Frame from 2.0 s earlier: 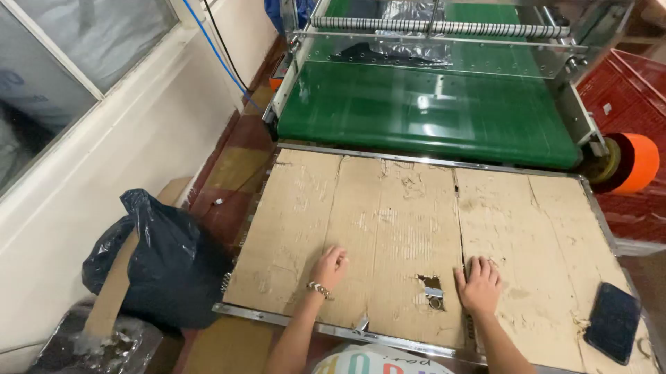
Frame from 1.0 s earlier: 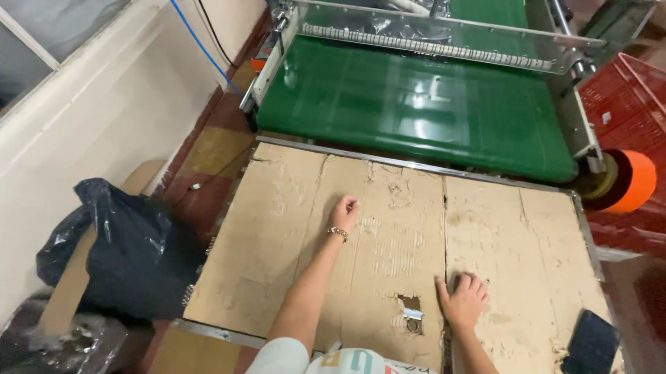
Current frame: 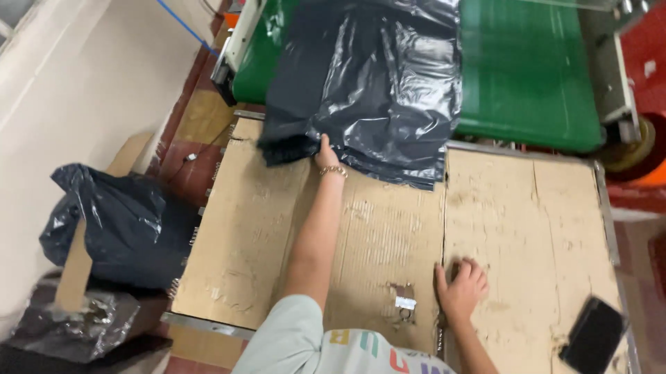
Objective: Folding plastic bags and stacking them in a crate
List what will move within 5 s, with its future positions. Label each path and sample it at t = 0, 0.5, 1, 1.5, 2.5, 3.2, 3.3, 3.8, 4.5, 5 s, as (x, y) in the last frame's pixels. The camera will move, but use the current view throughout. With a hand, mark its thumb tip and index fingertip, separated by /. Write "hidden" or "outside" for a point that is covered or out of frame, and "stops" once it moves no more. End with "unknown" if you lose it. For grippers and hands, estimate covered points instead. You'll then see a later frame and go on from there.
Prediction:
black plastic bag stack: (364, 83) (316, 298) outside (337, 223) (311, 261) (304, 276) (309, 278) (343, 277) (377, 261) (385, 219)
left hand: (325, 134)/(329, 141) (284, 261)/(284, 247) (264, 194)/(226, 196) (255, 243)/(237, 240) (257, 294)/(244, 297) (251, 292)/(244, 295) (246, 294)/(242, 298) (242, 306)/(242, 300) (323, 304)/(315, 269) (337, 209)/(330, 181)
right hand: (437, 265)/(459, 261) (448, 261)/(465, 247) (479, 320)/(461, 306) (464, 261)/(454, 257) (475, 309)/(475, 313) (467, 305)/(472, 306) (473, 300)/(476, 298) (468, 311)/(473, 309) (378, 314)/(390, 282) (390, 219)/(404, 194)

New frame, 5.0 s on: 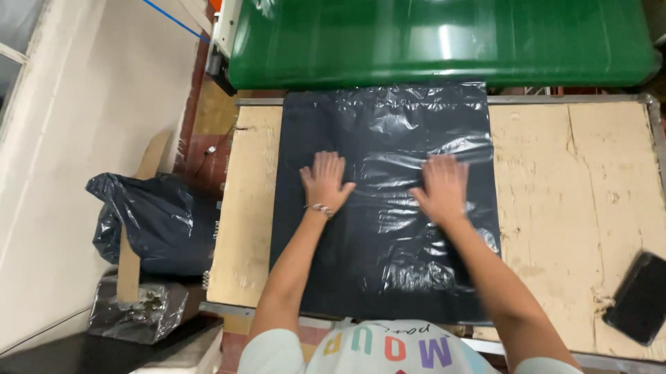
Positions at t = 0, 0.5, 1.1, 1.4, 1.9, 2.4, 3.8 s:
black plastic bag stack: (385, 203) (390, 198) (391, 210) (384, 213) (381, 212) (380, 212) (386, 234)
left hand: (353, 185)/(342, 157) (370, 172)/(363, 144) (334, 158)/(329, 139) (293, 166)/(288, 146) (367, 159)/(359, 135) (286, 134)/(289, 132) (340, 279)/(338, 249)
right hand: (409, 188)/(423, 161) (454, 104)/(492, 89) (487, 145)/(483, 137) (471, 167)/(468, 164) (381, 167)/(385, 141) (474, 140)/(469, 135) (426, 287)/(422, 256)

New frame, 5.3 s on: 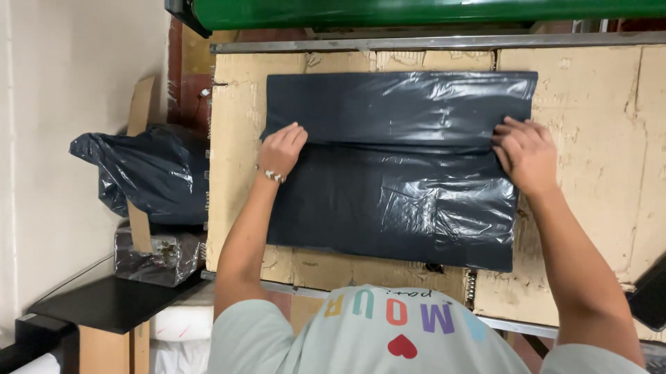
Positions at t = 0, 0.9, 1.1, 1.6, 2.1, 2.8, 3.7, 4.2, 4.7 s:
black plastic bag stack: (395, 168) (395, 186) (389, 211) (388, 207) (391, 207) (400, 224) (437, 234) (512, 324) outside
left hand: (299, 133)/(305, 134) (264, 120)/(266, 122) (257, 211)/(265, 210) (376, 242)/(377, 215) (393, 202)/(393, 172) (356, 282)/(347, 271) (390, 214)/(375, 203) outside/(506, 369) outside
right hand: (492, 143)/(498, 142) (539, 113)/(551, 113) (534, 220)/(524, 221) (370, 246)/(372, 215) (380, 194)/(393, 166) (350, 282)/(354, 265) (469, 272)/(490, 259) (499, 307)/(516, 289) outside

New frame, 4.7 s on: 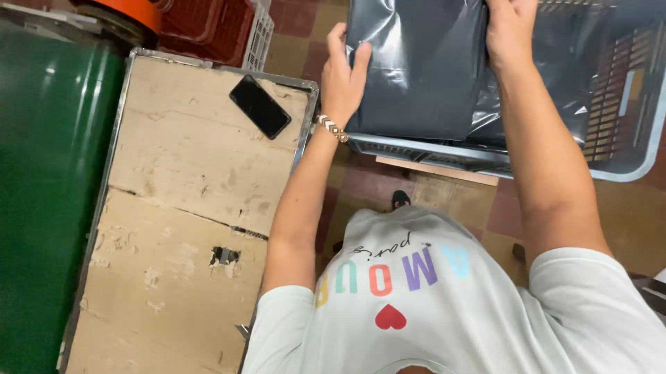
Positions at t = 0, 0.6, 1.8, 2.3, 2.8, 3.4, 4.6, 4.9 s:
black plastic bag stack: (416, 64) (429, 46) hidden hidden hidden hidden hidden hidden
black plastic bag stack: hidden hidden hidden outside (1, 294) (98, 361) (102, 313) (119, 318)
left hand: (364, 46)/(346, 26) (454, 99)/(420, 48) (163, 262)/(165, 259) (92, 289)/(103, 273) (63, 309)/(88, 295) outside outside outside
right hand: outside outside (239, 252)/(232, 244) (239, 254)/(238, 253) (220, 243)/(225, 246) (176, 219)/(166, 208) (193, 209)/(177, 196) (229, 219)/(217, 205)

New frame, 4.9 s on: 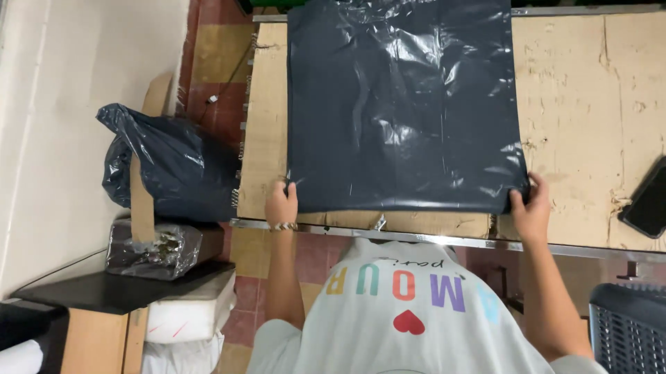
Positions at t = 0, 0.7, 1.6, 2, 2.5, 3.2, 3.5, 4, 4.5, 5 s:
black plastic bag stack: (404, 109) (406, 94) (402, 105) (406, 102) (407, 133) (411, 146) (410, 100) (402, 126) (396, 137) (396, 136)
left hand: (292, 184)/(288, 192) (385, 163)/(386, 135) (386, 91)/(382, 63) (355, 89)/(349, 60) (269, 98)/(262, 85) (319, 79)/(317, 68) (288, 53)/(291, 49) (304, 176)/(307, 176) (361, 166)/(348, 137) (393, 132)/(387, 104)
right hand: (515, 191)/(529, 173) (394, 163)/(390, 137) (474, 18)/(505, 13) (501, 43)/(507, 34) (525, 78)/(508, 75) (483, 74)/(493, 62) (530, 32)/(539, 22) (504, 159)/(503, 155) (400, 158)/(405, 127) (390, 117)/(392, 93)

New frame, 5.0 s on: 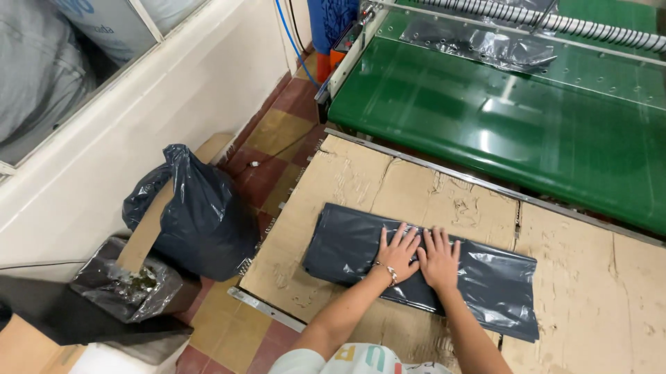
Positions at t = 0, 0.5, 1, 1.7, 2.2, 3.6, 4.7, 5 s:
black plastic bag stack: (421, 268) (431, 271) (427, 294) (470, 295) (472, 297) outside outside hidden
left hand: (418, 263)/(419, 236) (353, 291)/(353, 252) (401, 321)/(399, 317) (409, 267)/(399, 268) (415, 261)/(406, 257) outside outside outside
right hand: (418, 248)/(425, 229) (473, 266)/(495, 249) (382, 338)/(378, 323) (447, 330)/(448, 331) (444, 349)/(449, 352) unknown

